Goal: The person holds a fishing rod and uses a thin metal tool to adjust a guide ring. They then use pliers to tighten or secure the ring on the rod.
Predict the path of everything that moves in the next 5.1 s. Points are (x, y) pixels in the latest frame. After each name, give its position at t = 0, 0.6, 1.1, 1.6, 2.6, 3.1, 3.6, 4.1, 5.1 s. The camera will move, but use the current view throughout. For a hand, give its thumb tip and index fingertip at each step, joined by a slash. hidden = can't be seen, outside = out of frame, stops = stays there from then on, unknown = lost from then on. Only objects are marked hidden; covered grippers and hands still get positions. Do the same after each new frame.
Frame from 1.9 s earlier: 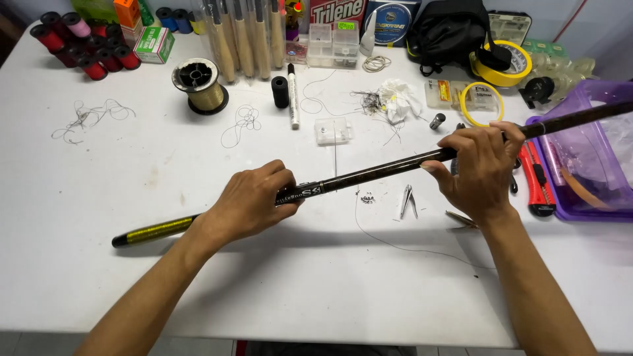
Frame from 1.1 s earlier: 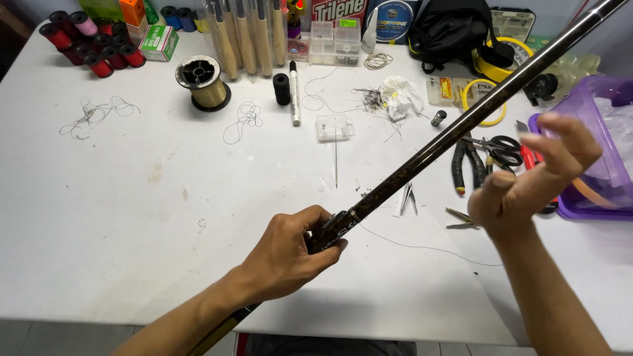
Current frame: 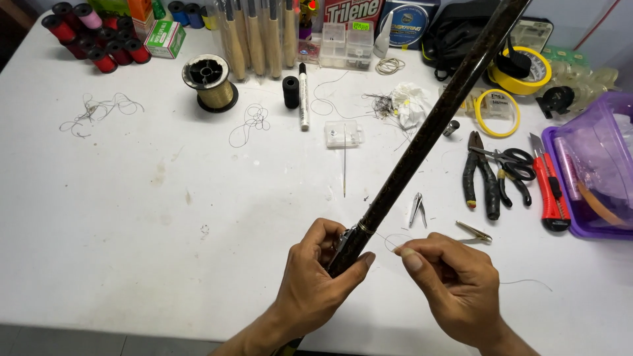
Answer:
black fishing rod: (415, 153) (409, 162) (406, 164) (402, 165) (399, 174) (397, 173) (402, 179) (405, 183) (403, 187)
thin black wrapping thread: (395, 246) (404, 251) (404, 251) (405, 253) (405, 268) (400, 266) (398, 268) (398, 271) (397, 275)
left hand: (372, 258)/(348, 250) (375, 266)/(353, 247) (369, 265)/(363, 250) (355, 263)/(373, 256) (364, 283)/(356, 267) (367, 295)/(359, 277) (362, 300)/(353, 260) (347, 280)/(366, 276) (361, 297)/(341, 270)
right hand: (410, 256)/(399, 257) (420, 257)/(417, 261) (421, 254)/(417, 258) (422, 258)/(419, 264) (424, 274)/(420, 278) (417, 273)/(415, 277) (414, 274)/(414, 282) stops

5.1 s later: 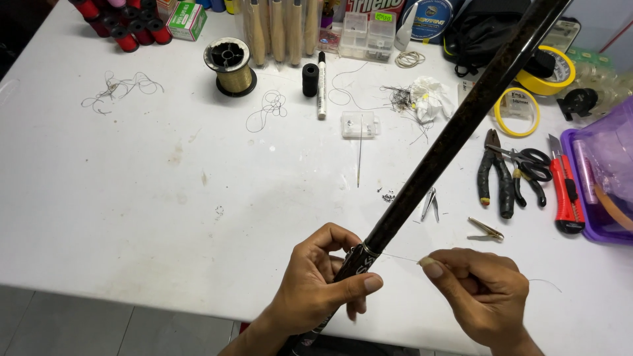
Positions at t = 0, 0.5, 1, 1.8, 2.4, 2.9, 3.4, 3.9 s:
black fishing rod: (425, 173) (427, 176) (424, 175) (426, 179) (433, 180) stops
left hand: (379, 279)/(357, 253) (369, 272)/(385, 264) (370, 280)/(378, 274) (359, 272)/(374, 271) (367, 278)/(370, 265) (381, 290)/(366, 261) (375, 273)/(392, 257) (376, 278)/(386, 278)
right hand: (430, 264)/(427, 270) (429, 265)/(427, 274) (429, 267)/(425, 275) (426, 269)/(424, 278) (426, 271)/(425, 279) (427, 271)/(426, 281) (424, 273)/(424, 281) (423, 276)/(420, 280)

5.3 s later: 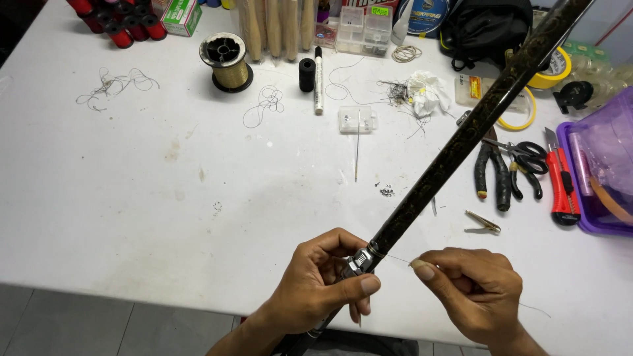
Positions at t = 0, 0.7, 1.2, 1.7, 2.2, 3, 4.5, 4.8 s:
black fishing rod: (435, 175) (425, 173) (422, 174) (426, 178) (426, 176) (417, 175) (415, 171) (422, 177)
left hand: (377, 283)/(371, 259) (366, 273)/(360, 255) (358, 269)/(364, 264) (373, 289)/(350, 256) (364, 272)/(381, 259) (359, 265)/(379, 265) (369, 297)/(360, 258) (367, 290)/(360, 263)
right hand: (419, 265)/(418, 272) (421, 269)/(418, 273) (419, 271)/(418, 275) (418, 270)/(417, 276) (420, 270)/(419, 277) (420, 271)/(419, 277) (413, 279)/(414, 269) (412, 279)/(413, 267)

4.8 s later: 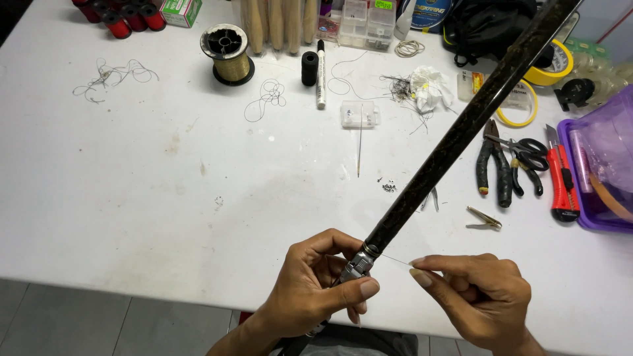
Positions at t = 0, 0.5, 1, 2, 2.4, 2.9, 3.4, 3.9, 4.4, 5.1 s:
left hand: (374, 286)/(367, 259) (368, 273)/(380, 265) (375, 281)/(360, 257) (382, 285)/(359, 249) (379, 276)/(359, 249) (376, 278)/(362, 255) (372, 275)/(371, 261) (381, 290)/(368, 255) (373, 275)/(379, 272) (385, 296)/(370, 263)

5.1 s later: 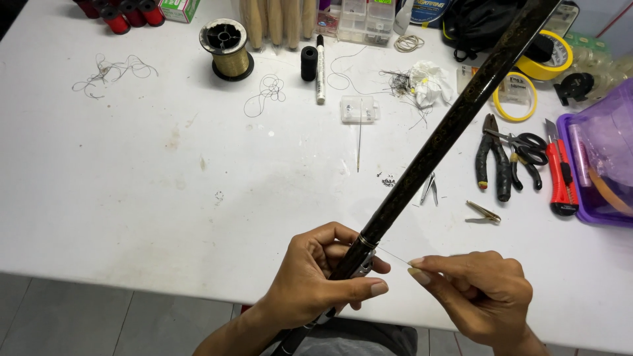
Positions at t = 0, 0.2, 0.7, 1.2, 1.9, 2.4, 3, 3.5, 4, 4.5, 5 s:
thin black wrapping thread: (404, 261) (402, 258) (403, 259) (404, 262) (405, 262) (407, 264) (405, 263) (409, 269) (408, 263) (410, 265) (412, 271)
left hand: (383, 288)/(369, 256) (384, 286)/(362, 259) (383, 284)/(361, 261) (381, 284)/(365, 262) (368, 270)/(386, 254) (375, 287)/(354, 253) (359, 263)/(369, 261) (366, 274)/(358, 256) (358, 262)/(366, 258) (359, 262)/(357, 247) (373, 270)/(345, 239)
right hand: (415, 272)/(419, 259) (414, 270)/(417, 257) (414, 270)/(420, 254) (418, 274)/(421, 260) (417, 281)/(421, 259) (423, 277)/(425, 262) (417, 275)/(422, 261) (424, 281)/(427, 266) (422, 275)/(426, 261) (426, 279)/(432, 262) (430, 287)/(436, 274)

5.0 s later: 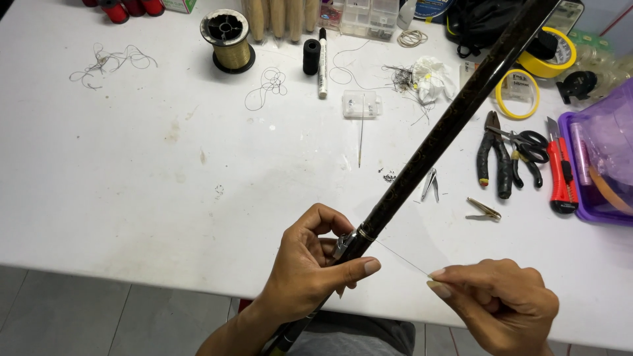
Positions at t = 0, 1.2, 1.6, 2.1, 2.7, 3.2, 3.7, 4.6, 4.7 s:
thin black wrapping thread: (415, 267) (415, 263) (413, 255) (419, 258) (418, 253) (419, 254) (417, 256) (418, 263) (421, 266)
left hand: (377, 266)/(348, 235) (369, 268)/(349, 246) (371, 251)/(380, 244) (381, 257)/(357, 231) (381, 256)/(368, 244) (371, 242)/(392, 248) (389, 281)/(365, 253) (378, 268)/(368, 257) (379, 270)/(365, 255)
right hand: (433, 283)/(439, 270) (429, 276)/(434, 260) (429, 268)/(434, 256) (435, 273)/(442, 259) (432, 263)/(437, 255) (433, 266)/(438, 256) (434, 267)/(437, 258) (443, 280)/(437, 271) (445, 284)/(442, 276)

